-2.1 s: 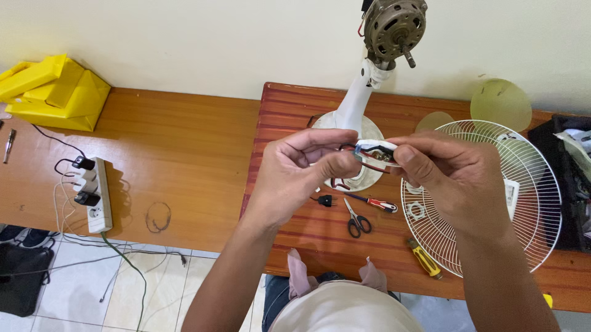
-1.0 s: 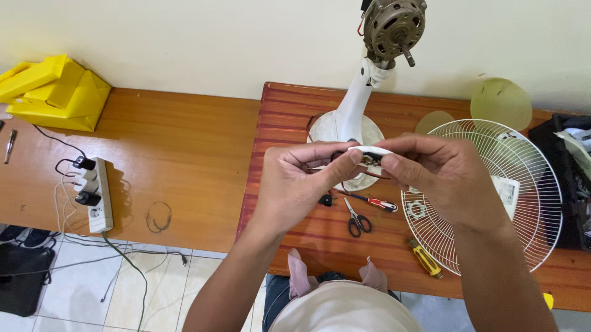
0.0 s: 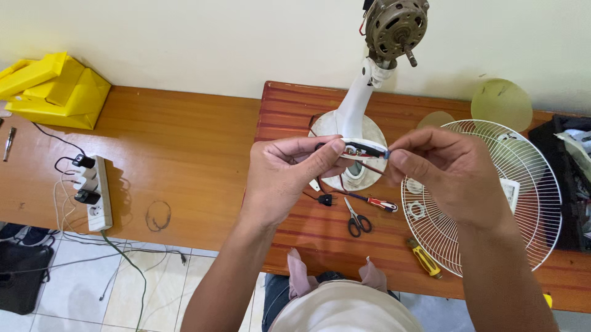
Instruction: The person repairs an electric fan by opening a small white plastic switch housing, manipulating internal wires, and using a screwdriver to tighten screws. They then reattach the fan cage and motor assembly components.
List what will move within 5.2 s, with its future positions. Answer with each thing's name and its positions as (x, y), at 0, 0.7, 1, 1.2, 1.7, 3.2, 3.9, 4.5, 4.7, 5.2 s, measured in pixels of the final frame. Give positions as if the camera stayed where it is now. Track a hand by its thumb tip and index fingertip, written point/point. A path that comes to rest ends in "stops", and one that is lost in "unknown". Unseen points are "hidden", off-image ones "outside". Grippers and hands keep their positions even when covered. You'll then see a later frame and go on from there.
white inline switch housing with red and black cord: (364, 149) (357, 149) (353, 152) (350, 152) (334, 151) (342, 156) (344, 148) stops
white plastic switch cover half: (315, 185) (315, 185) hidden hidden hidden (342, 161) (345, 154) stops
left hand: (334, 146)/(341, 138) (332, 144)/(339, 139) (329, 151)/(336, 148) (327, 154)/(332, 148) (306, 147)/(316, 150) (314, 151)/(331, 156) (316, 149)/(336, 152) (315, 145)/(335, 148) stops
right hand: (399, 157)/(391, 153) (385, 154)/(374, 149) (381, 156)/(371, 153) (376, 155)/(368, 149) (361, 155)/(352, 147) (348, 173)/(350, 145) (355, 169)/(355, 142) stops

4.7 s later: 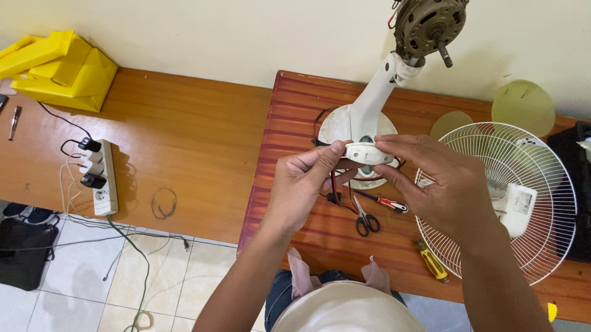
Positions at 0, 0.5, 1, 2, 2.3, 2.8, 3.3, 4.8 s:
white inline switch housing with red and black cord: (368, 148) (366, 147) (370, 147) (379, 156) (381, 161) (378, 167) (380, 163) (390, 143)
white plastic switch cover half: (368, 155) (368, 156) (371, 158) (381, 169) (383, 175) (378, 182) (381, 180) (394, 158)
left hand: (335, 145)/(354, 149) (333, 145)/(353, 146) (337, 150)/(356, 145) (349, 175)/(356, 148) (355, 183)/(359, 153) (345, 177)/(354, 156) (355, 182)/(358, 154) (380, 170)/(366, 140)
right hand: (376, 173)/(379, 142) (379, 174)/(381, 142) (381, 173)/(387, 145) (398, 180)/(405, 147) (403, 181)/(409, 150) (405, 182)/(416, 154) (419, 171)/(425, 152) (407, 157)/(415, 139)

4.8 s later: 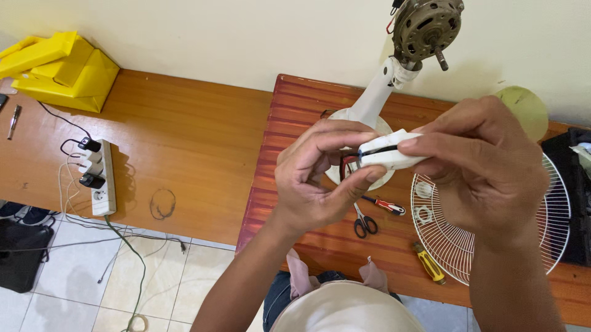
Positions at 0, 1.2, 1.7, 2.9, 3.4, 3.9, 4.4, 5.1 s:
white inline switch housing with red and black cord: (389, 145) (399, 141) (388, 154) (400, 140) (395, 144) (389, 135) (385, 147) (377, 148)
white plastic switch cover half: (392, 160) (403, 156) (397, 161) (405, 151) (395, 159) (389, 142) (385, 145) (378, 136)
left hand: (379, 172)/(366, 142) (392, 172)/(375, 139) (403, 180)/(367, 143) (393, 168)/(391, 125) (367, 153)/(375, 135) (377, 159)/(363, 107) (350, 161)/(384, 127) (362, 165)/(366, 116)
right hand: (406, 159)/(413, 141) (416, 156)/(428, 136) (417, 163)/(406, 133) (416, 153)/(414, 112) (400, 141)/(418, 122) (406, 137)/(398, 118) (408, 141)/(387, 130) (391, 164)/(397, 115)

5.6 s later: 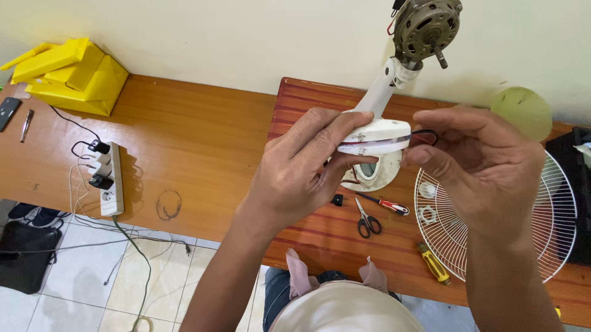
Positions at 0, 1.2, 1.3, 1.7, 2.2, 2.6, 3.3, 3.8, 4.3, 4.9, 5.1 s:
white inline switch housing with red and black cord: (376, 143) (388, 157) (388, 158) (390, 162) (385, 168) (382, 179) (384, 177) (371, 171) (364, 168) (343, 172) (343, 179)
white plastic switch cover half: (378, 131) (394, 138) (394, 139) (393, 145) (387, 155) (384, 165) (385, 163) (373, 160) (367, 175) (348, 185) (348, 194)
left hand: (359, 155)/(364, 110) (362, 152)/(379, 120) (362, 153)/(378, 121) (369, 173)/(375, 128) (372, 177)/(374, 133) (361, 178)/(371, 141) (379, 192)/(373, 139) (346, 170)/(358, 138) (341, 166)/(338, 134) (338, 193)/(337, 154) (334, 208)/(337, 168)
right hand: (412, 149)/(426, 120) (404, 153)/(420, 144) (405, 151)/(419, 145) (414, 155)/(437, 142) (404, 178)/(421, 129) (399, 175)/(421, 146) (407, 180)/(425, 138) (417, 162)/(415, 148) (387, 177)/(384, 144) (360, 187)/(368, 161) (362, 189)/(371, 165)

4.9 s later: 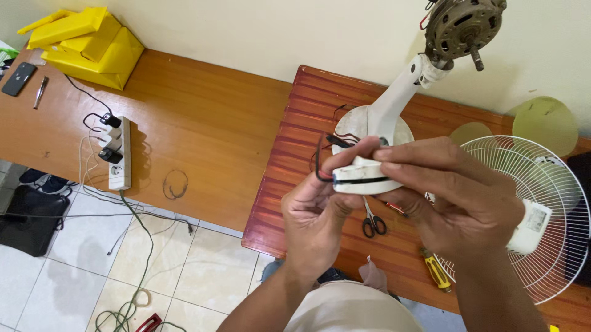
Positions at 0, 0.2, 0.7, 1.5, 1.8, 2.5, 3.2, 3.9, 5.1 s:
white inline switch housing with red and black cord: (363, 172) (363, 181) (370, 185) (368, 189) (364, 175) (361, 146) (340, 143) (353, 177) (399, 133)
white plastic switch cover half: (367, 187) (367, 196) (373, 198) (372, 199) (366, 185) (360, 149) (340, 143) (353, 177) (401, 135)
left hand: (356, 195)/(357, 153) (351, 210)/(357, 168) (365, 210)/(363, 188) (362, 211)/(363, 191) (355, 191)/(353, 165) (370, 163)/(354, 122) (344, 146)/(338, 125) (356, 178)/(358, 163) (408, 149)/(397, 112)
right hand: (380, 190)/(392, 164) (382, 193)/(395, 169) (398, 183)/(403, 175) (395, 188)/(403, 172) (389, 180)/(397, 157) (383, 156)/(380, 139) (369, 158)/(368, 140) (390, 194)/(393, 191) (413, 131)/(420, 124)

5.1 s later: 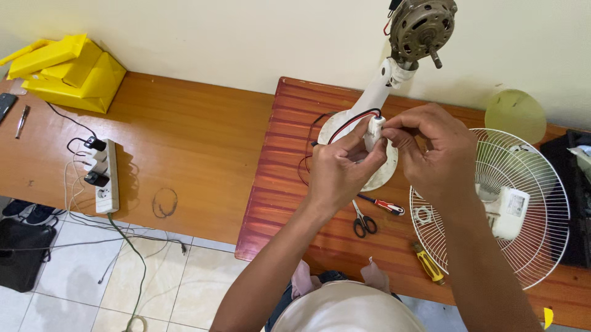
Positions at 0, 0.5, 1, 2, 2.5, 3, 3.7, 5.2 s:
white inline switch housing with red and black cord: (374, 133) (375, 136) (363, 141) (335, 131) (342, 113) (340, 109) (383, 81) (405, 82)
white plastic switch cover half: (376, 134) (377, 136) (365, 142) (336, 131) (345, 114) (343, 110) (386, 82) (408, 83)
screwdriver with red and white handle: (380, 203) (380, 203) (380, 203) (378, 199) (407, 135) (398, 129) (454, 110) (496, 119)
left hand: (383, 146)/(371, 114) (384, 149)/(375, 116) (372, 153)/(363, 123) (340, 137)/(340, 119) (352, 125)/(340, 99) (353, 119)/(339, 94) (392, 89)/(381, 62) (411, 96)/(403, 71)
right hand: (386, 129)/(391, 122) (390, 131)/(398, 123) (373, 139)/(377, 129) (376, 202)/(366, 187) (412, 144)/(411, 132) (403, 144)/(404, 134) (453, 119)/(462, 106) (478, 139)/(497, 94)

